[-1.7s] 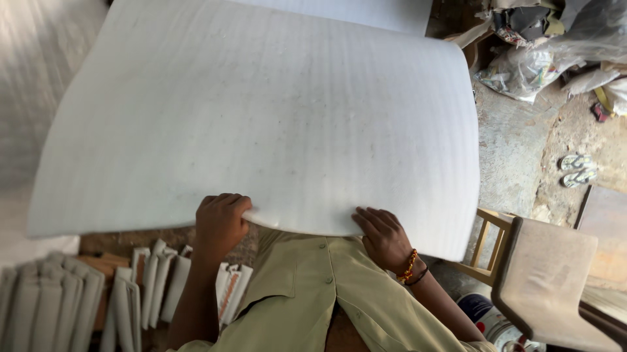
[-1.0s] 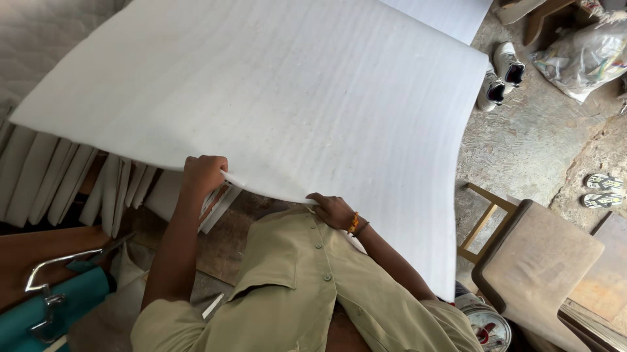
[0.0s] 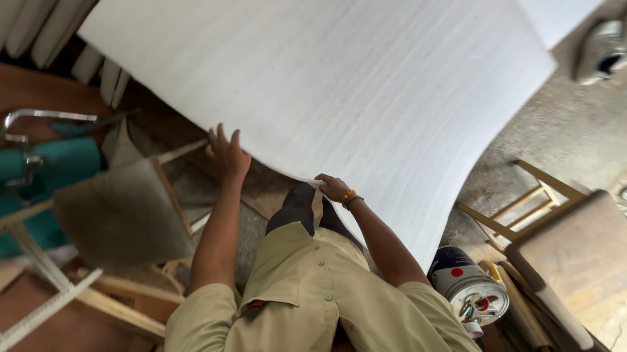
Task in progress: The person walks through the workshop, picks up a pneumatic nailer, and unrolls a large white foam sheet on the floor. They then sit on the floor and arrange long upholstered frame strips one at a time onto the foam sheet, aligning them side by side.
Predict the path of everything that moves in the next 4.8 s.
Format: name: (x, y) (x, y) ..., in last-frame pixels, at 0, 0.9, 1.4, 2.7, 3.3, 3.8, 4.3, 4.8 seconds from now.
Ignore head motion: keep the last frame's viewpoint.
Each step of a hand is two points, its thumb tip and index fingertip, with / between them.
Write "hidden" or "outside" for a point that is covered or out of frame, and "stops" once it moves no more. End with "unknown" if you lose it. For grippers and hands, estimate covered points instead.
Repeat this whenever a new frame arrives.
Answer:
large white foam sheet: (323, 88) (315, 139) (295, 149) outside stops
left hand: (241, 141)/(238, 123) (236, 171)/(220, 171) (240, 175)/(230, 171) (248, 190)/(234, 191) (262, 116)/(265, 119) (273, 90)/(271, 96) (301, 4)/(296, 10) outside
right hand: (315, 185)/(309, 177) (295, 232)/(292, 219) (370, 234)/(374, 225) (395, 254)/(399, 252) (375, 118)/(376, 116) (406, 83)/(408, 86) outside outside/(466, 3)

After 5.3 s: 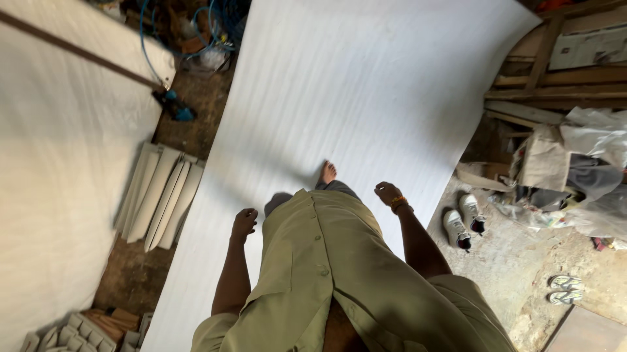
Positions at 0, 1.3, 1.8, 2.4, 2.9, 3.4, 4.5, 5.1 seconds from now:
large white foam sheet: (338, 127) (305, 161) (296, 176) (299, 192) (306, 175) (319, 170) stops
coiled blue air hose: (216, 27) (216, 27) (216, 27) (302, 40) outside outside (284, 45) (284, 45)
left hand: (260, 205)/(258, 204) (280, 56)/(260, 65) (339, 94)/(300, 103) (382, 111)/(384, 124) (396, 57)/(399, 70) outside/(352, 1) (359, 132)/(358, 137) (415, 133)/(413, 140)
right hand: (369, 186)/(371, 184) (367, 74)/(355, 47) (366, 60)/(367, 54) (317, 54)/(303, 48) outside outside outside outside

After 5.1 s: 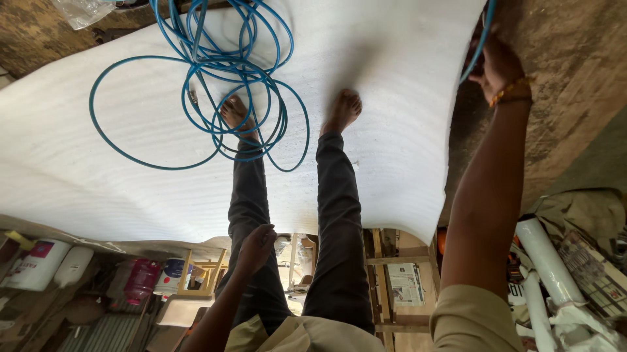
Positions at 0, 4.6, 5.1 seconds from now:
left hand: (274, 233)/(273, 225) (374, 219)/(377, 207) (378, 213)/(380, 201)

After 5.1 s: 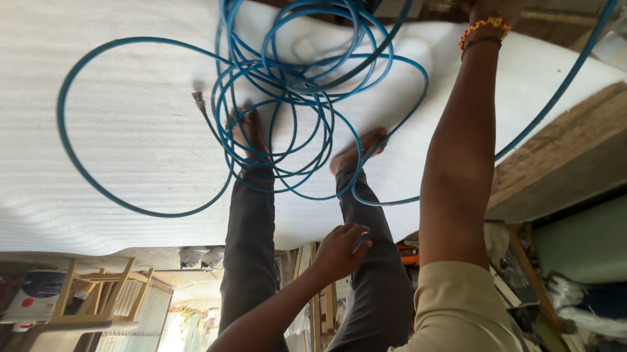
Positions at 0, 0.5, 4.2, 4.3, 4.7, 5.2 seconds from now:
small cardboard staple box: hidden outside (90, 120) stops
left hand: (367, 244)/(366, 231) (371, 230)/(370, 218) unknown

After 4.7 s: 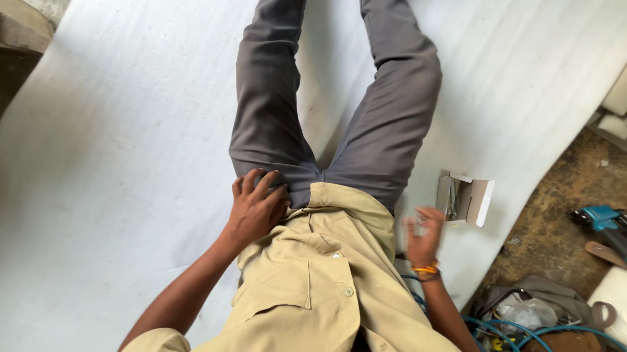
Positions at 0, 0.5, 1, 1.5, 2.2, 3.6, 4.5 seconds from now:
left hand: (285, 201)/(284, 187) (298, 204)/(291, 200) (267, 210)/(269, 211) (275, 200)/(276, 195) (272, 194)/(270, 179) (173, 89)/(177, 62) (240, 121)/(256, 110)
right hand: (403, 224)/(420, 213) (388, 205)/(381, 196) (374, 198)/(376, 192) (303, 172)/(277, 139) (298, 186)/(307, 167) (479, 105)/(486, 109) (550, 177)/(543, 182)

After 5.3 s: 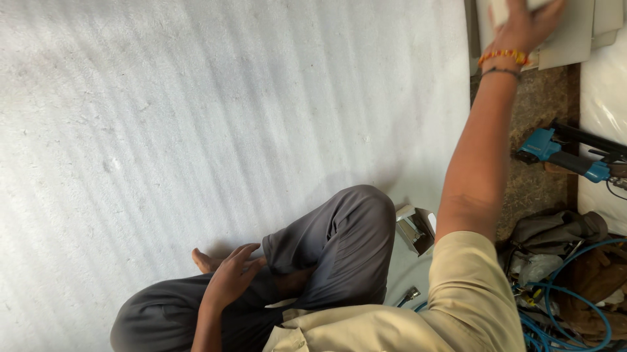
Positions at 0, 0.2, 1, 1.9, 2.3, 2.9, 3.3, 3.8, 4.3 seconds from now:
beige upholstered frame strip: (511, 10) (536, 3) (260, 85) (208, 89) (174, 116) (185, 120) (142, 144) (132, 158) (144, 167)
left hand: (263, 260)/(258, 244) (270, 254)/(267, 237) (280, 211)/(270, 198) (211, 127)/(181, 119) (166, 116)/(170, 126) (163, 128)/(163, 123) (193, 169)/(160, 153) (181, 197)/(164, 177) (202, 214)/(195, 200)
right hand: outside/(562, 1) outside (335, 159)/(329, 148) (288, 169)/(301, 125) (292, 177)/(298, 137) (284, 186)/(289, 141) (223, 197)/(223, 156) (383, 47)/(398, 30) (467, 50)/(511, 10)

